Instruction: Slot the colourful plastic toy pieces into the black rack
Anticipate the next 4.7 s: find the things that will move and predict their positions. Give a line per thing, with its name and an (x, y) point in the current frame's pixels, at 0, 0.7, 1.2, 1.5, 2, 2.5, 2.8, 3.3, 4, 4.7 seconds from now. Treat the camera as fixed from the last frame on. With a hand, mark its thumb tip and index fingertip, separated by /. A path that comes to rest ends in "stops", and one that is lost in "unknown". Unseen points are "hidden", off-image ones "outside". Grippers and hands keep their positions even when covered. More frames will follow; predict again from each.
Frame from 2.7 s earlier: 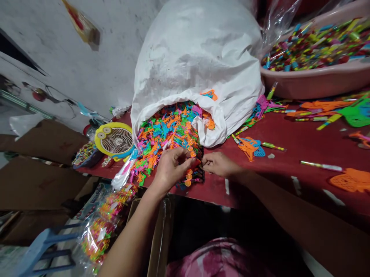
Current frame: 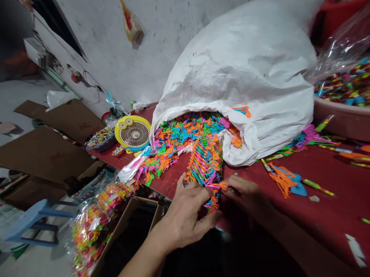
pink and orange plastic toy pieces: (215, 186) (213, 184) (208, 184) (209, 181) (216, 180) (216, 184) (218, 184) (214, 180) (216, 184) (216, 186)
right hand: (222, 186)/(222, 192) (220, 188)/(216, 188) (217, 185)/(218, 190) (217, 181)/(222, 190) (224, 182)/(218, 184) (222, 187)/(219, 188) (221, 187)/(216, 186) (221, 186)/(224, 191) (221, 187)/(216, 186) (222, 188)/(215, 185)

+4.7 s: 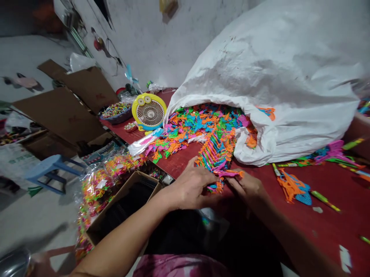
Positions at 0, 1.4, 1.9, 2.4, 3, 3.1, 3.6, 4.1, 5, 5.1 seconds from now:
pink and orange plastic toy pieces: (227, 174) hidden hidden (219, 167) stops
left hand: (224, 199)/(222, 190) (218, 165)/(214, 169) (218, 166)/(215, 167) (220, 183)/(216, 179) (216, 181)/(213, 180) (216, 183)/(214, 178) (212, 183)/(214, 178) stops
right hand: (230, 178)/(223, 175) (227, 179)/(223, 177) (220, 178)/(223, 181) (220, 177)/(220, 180) (223, 178)/(221, 175) (224, 174)/(222, 175) (226, 173)/(225, 176) (227, 173)/(226, 176) (223, 173)/(225, 179) (223, 173)/(225, 178)

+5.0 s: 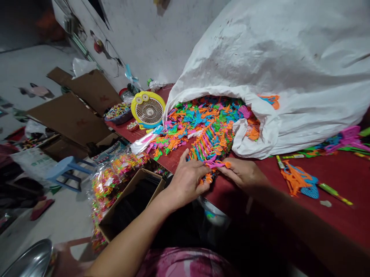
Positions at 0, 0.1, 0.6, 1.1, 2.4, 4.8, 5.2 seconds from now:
left hand: (209, 180)/(213, 174) (209, 180)/(212, 174) (209, 179)/(213, 173) (207, 179)/(212, 172) (206, 177)/(205, 177) (209, 176)/(209, 174) (206, 177)/(208, 174)

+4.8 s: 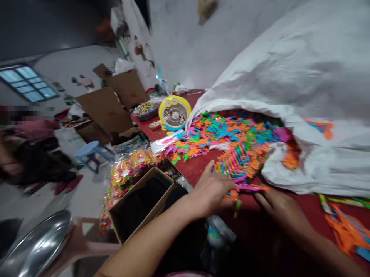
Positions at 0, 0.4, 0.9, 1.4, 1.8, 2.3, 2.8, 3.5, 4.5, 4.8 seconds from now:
pink and orange plastic toy pieces: (246, 188) (245, 186) (249, 191) (295, 201) (304, 213) (306, 213) (308, 216) (311, 222) (330, 232) (330, 235)
green and yellow toy stick: (237, 209) (237, 209) (237, 209) (237, 209) (237, 209) (237, 209) (256, 220) (293, 212) (300, 224) (302, 225)
black rack filled with colourful pieces: (240, 162) (243, 162) (245, 166) (248, 166) (247, 168) (247, 172) stops
left hand: (236, 199)/(235, 196) (233, 199)/(234, 196) (233, 195)/(238, 195) (243, 204)/(243, 181) (233, 208)/(241, 203) (240, 218)/(238, 207) (252, 222)/(252, 221) (303, 221)/(295, 222) (325, 239)/(303, 228) (328, 241)/(311, 232)

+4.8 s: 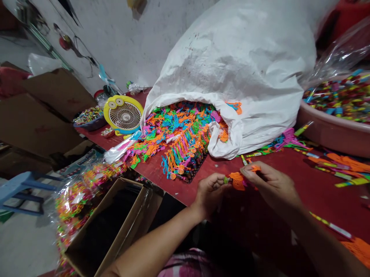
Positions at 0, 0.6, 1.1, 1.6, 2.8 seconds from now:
pink and orange plastic toy pieces: (239, 180) (241, 181) (244, 182) (244, 181) (213, 159)
green and yellow toy stick: (225, 181) (225, 182) (230, 184) (228, 187) (205, 171)
left hand: (236, 185)/(232, 184) (236, 186)/(236, 186) (234, 188)/(238, 191) (237, 191)/(237, 191) (196, 158)/(196, 141)
right hand: (243, 170)/(243, 177) (244, 169)/(246, 178) (244, 170)/(248, 180) (242, 168)/(244, 174) (209, 168)/(211, 175)

